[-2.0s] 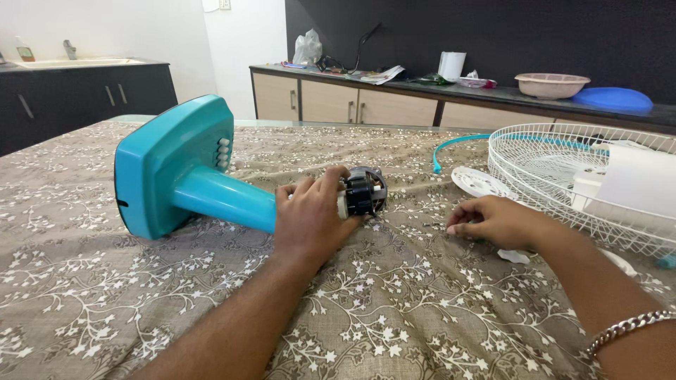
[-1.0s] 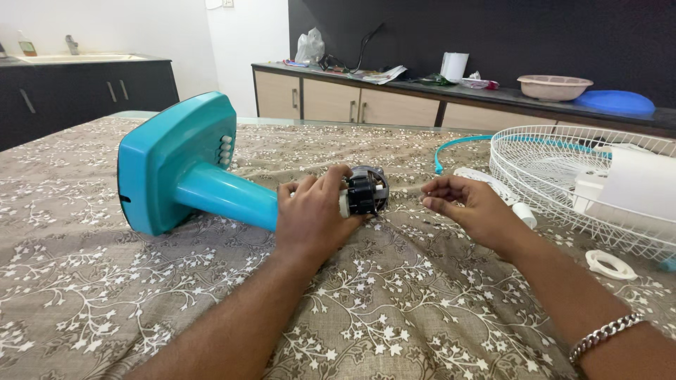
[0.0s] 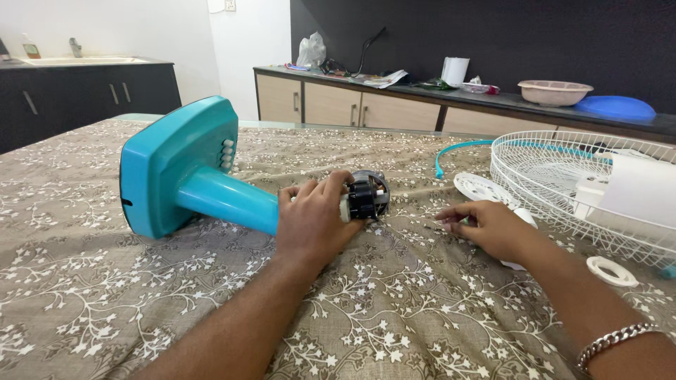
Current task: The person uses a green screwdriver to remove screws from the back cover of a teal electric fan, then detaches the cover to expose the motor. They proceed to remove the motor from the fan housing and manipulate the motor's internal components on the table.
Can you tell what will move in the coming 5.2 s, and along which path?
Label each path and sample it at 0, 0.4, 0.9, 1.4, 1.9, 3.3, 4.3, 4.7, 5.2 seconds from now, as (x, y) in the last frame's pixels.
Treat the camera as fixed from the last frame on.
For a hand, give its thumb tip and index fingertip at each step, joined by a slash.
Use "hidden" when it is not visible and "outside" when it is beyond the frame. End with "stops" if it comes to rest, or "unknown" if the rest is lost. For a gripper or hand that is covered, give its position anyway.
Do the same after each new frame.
small metal screw: hidden hidden hidden hidden (406, 155) (391, 198) (391, 179) (368, 177) (364, 177)
left hand: (365, 223)/(347, 180) (367, 224)/(348, 180) (366, 225)/(349, 181) (367, 225)/(350, 183) (363, 221)/(345, 181) (364, 221)/(334, 165) (369, 219)/(352, 169) stops
right hand: (443, 229)/(436, 217) (463, 232)/(464, 228) (471, 259)/(471, 254) (470, 254)/(479, 255) (416, 154)/(416, 145) (401, 199)/(403, 193) (402, 187)/(396, 177) (376, 181)/(373, 171) (370, 180)/(363, 176)

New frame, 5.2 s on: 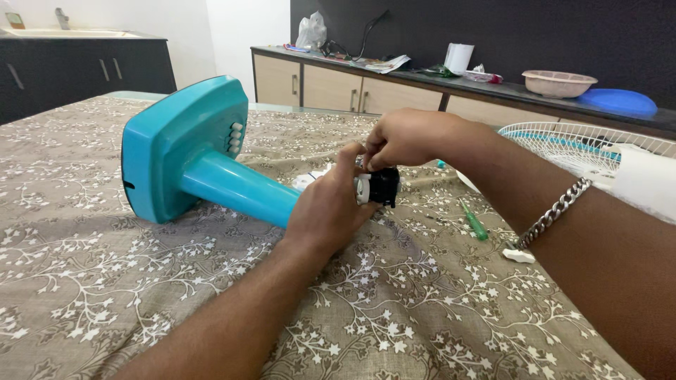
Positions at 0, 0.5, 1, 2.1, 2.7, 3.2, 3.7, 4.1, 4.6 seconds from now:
green screwdriver: (471, 218) (471, 218) hidden (473, 169) (436, 135) (402, 169) (398, 166) (397, 167) (389, 169)
right hand: (376, 166)/(368, 162) (378, 169)/(371, 165) (369, 166)/(368, 156) (472, 164)/(466, 172) (425, 144)/(428, 131) (396, 179)/(397, 161) (397, 176)/(398, 158) (395, 177)/(394, 161) (386, 176)/(386, 145)

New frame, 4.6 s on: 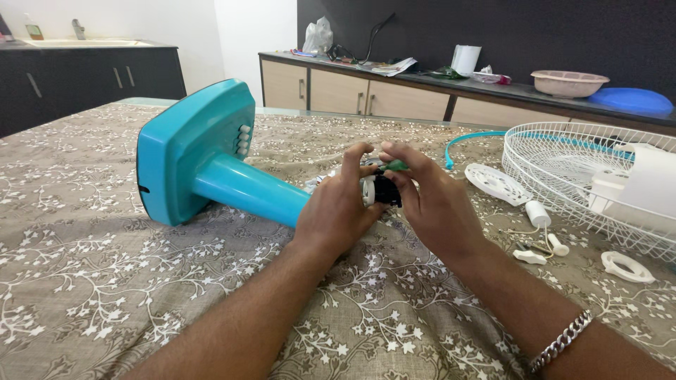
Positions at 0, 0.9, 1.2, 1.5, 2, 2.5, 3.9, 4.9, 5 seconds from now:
right hand: (392, 175)/(392, 144) (380, 176)/(366, 159) (391, 171)/(381, 144) (385, 179)/(378, 147) (391, 173)/(380, 142) (379, 182)/(371, 153) (385, 182)/(377, 142) (381, 185)/(363, 155) (381, 185)/(367, 147)

